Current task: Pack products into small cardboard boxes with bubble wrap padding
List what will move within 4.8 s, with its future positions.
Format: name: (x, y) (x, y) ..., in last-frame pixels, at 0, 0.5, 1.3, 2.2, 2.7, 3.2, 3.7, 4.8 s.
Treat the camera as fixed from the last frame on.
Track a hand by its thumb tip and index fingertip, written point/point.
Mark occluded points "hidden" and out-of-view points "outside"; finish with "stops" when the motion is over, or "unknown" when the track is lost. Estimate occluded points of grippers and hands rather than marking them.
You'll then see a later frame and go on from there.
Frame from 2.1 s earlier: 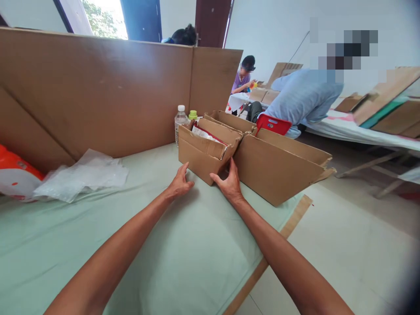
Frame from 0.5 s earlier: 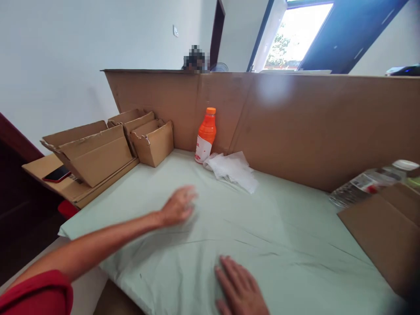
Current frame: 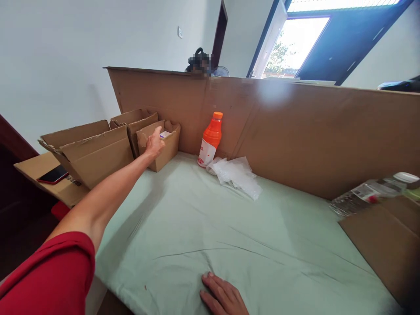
small cardboard box with white and purple packs: (161, 145) (193, 217) (208, 190) (194, 189) (207, 190) (217, 176) stops
bubble wrap sheet: hidden hidden hidden (278, 204) (279, 209) (279, 209) (271, 219) (228, 249)
left hand: (162, 143)/(160, 128) (145, 212)/(142, 178) (193, 208)/(184, 191) (185, 208)/(176, 195) (188, 207)/(179, 194) (189, 202)/(179, 180) (186, 205)/(183, 188) (194, 245)/(207, 237)
right hand: (204, 314)/(196, 293) (235, 289)/(234, 262) (247, 231)/(237, 210) (283, 211)/(276, 218) (251, 226)/(250, 211) (235, 202)/(236, 191) (260, 244)/(255, 243) (267, 265)/(261, 254)

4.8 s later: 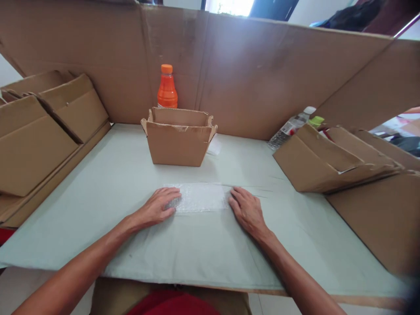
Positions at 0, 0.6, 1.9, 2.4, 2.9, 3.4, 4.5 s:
small cardboard box with white and purple packs: (179, 138) (184, 141) (189, 144) stops
bubble wrap sheet: (200, 198) (195, 197) (196, 215) (199, 225) (193, 221) (194, 180) (190, 129)
left hand: (171, 206)/(181, 195) (163, 165)/(152, 146) (166, 218)/(175, 214) (163, 221)/(175, 219) (163, 222)/(172, 220) (164, 190)/(174, 182) (173, 122)/(168, 125)
right hand: (230, 198)/(226, 192) (204, 167)/(204, 155) (222, 215)/(216, 195) (229, 225)/(219, 210) (221, 223)/(219, 206) (226, 194)/(218, 184) (219, 134)/(214, 140)

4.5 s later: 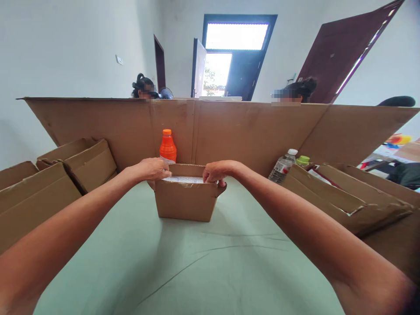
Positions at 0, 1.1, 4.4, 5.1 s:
small cardboard box with white and purple packs: (187, 194) (208, 208) hidden hidden
small cardboard box with red snack packets: (33, 199) (33, 199) (33, 199) (29, 211)
bubble wrap sheet: (186, 179) (208, 194) hidden hidden
left hand: (170, 175)/(165, 178) (181, 210)/(178, 196) outside/(199, 306) (20, 199)/(23, 172)
right hand: (212, 183)/(208, 188) (230, 223)/(231, 214) (220, 268)/(214, 253) (181, 254)/(174, 246)

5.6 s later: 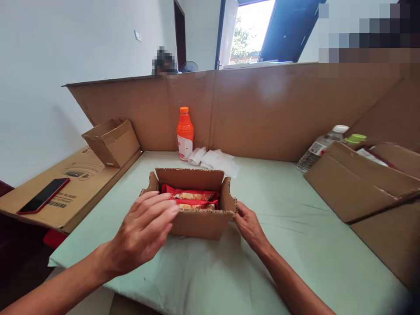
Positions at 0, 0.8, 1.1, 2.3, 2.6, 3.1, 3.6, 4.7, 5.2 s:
small cardboard box with red snack packets: (192, 208) (181, 185) (188, 172) (190, 172) (193, 172) (205, 177) (200, 172) (195, 169) (195, 169)
bubble wrap sheet: hidden hidden hidden (233, 210) (222, 241) (223, 247) (223, 247) (221, 244) (216, 257)
left hand: (165, 221)/(181, 208) (170, 206)/(164, 198) (180, 190)/(170, 180) (179, 191)/(171, 180) (177, 191)/(169, 177) (175, 191)/(171, 179) (174, 192)/(171, 184) (210, 274)/(212, 269) (175, 192)/(168, 178)
right hand: (228, 208)/(223, 202) (222, 207)/(212, 194) (223, 193)/(215, 181) (228, 241)/(225, 237) (234, 217)/(230, 211) (221, 194)/(224, 193) (219, 198)/(225, 182) (233, 206)/(227, 202) (218, 197)/(218, 185)

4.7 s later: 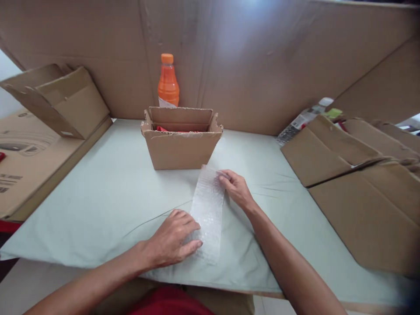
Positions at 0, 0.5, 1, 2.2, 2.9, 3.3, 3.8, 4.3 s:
small cardboard box with red snack packets: (182, 140) (183, 140) (192, 132) stops
bubble wrap sheet: (208, 212) (203, 224) (203, 224) (201, 214) (200, 219) (197, 221) (196, 229) (195, 236)
left hand: (199, 241)/(201, 235) (160, 166)/(150, 151) (170, 169)/(163, 149) (185, 250)/(194, 223) (191, 251)/(200, 234) (186, 237)/(192, 223) (185, 235)/(190, 220) (187, 235)/(179, 207)
right hand: (220, 177)/(215, 174) (207, 169)/(207, 157) (219, 170)/(217, 159) (220, 242)/(213, 236) (217, 247)/(206, 244) (217, 256)/(208, 247) (211, 250)/(206, 238) (206, 246)/(201, 231)

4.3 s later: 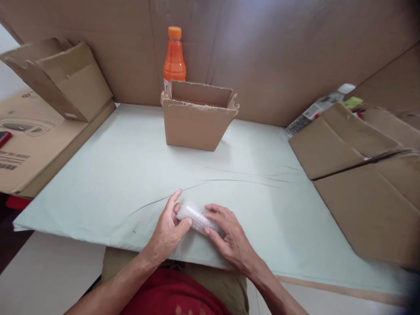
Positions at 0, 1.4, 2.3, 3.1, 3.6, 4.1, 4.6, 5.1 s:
small cardboard box with red snack packets: (199, 117) (197, 189) (192, 181) (183, 163) (265, 195) (267, 181) (307, 145) (312, 144)
bubble wrap sheet: (197, 219) (244, 176) (191, 196) hidden hidden hidden hidden hidden
left hand: (190, 217)/(182, 191) (143, 204)/(159, 206) (147, 201)/(160, 203) (162, 184)/(158, 175) (222, 189)/(215, 173) (237, 192)/(221, 168) (280, 161)/(281, 145) (289, 162)/(289, 146)
right hand: (208, 228)/(203, 214) (267, 193)/(261, 184) (206, 193)/(206, 202) (225, 200)/(224, 187) (285, 251)/(298, 232) unknown

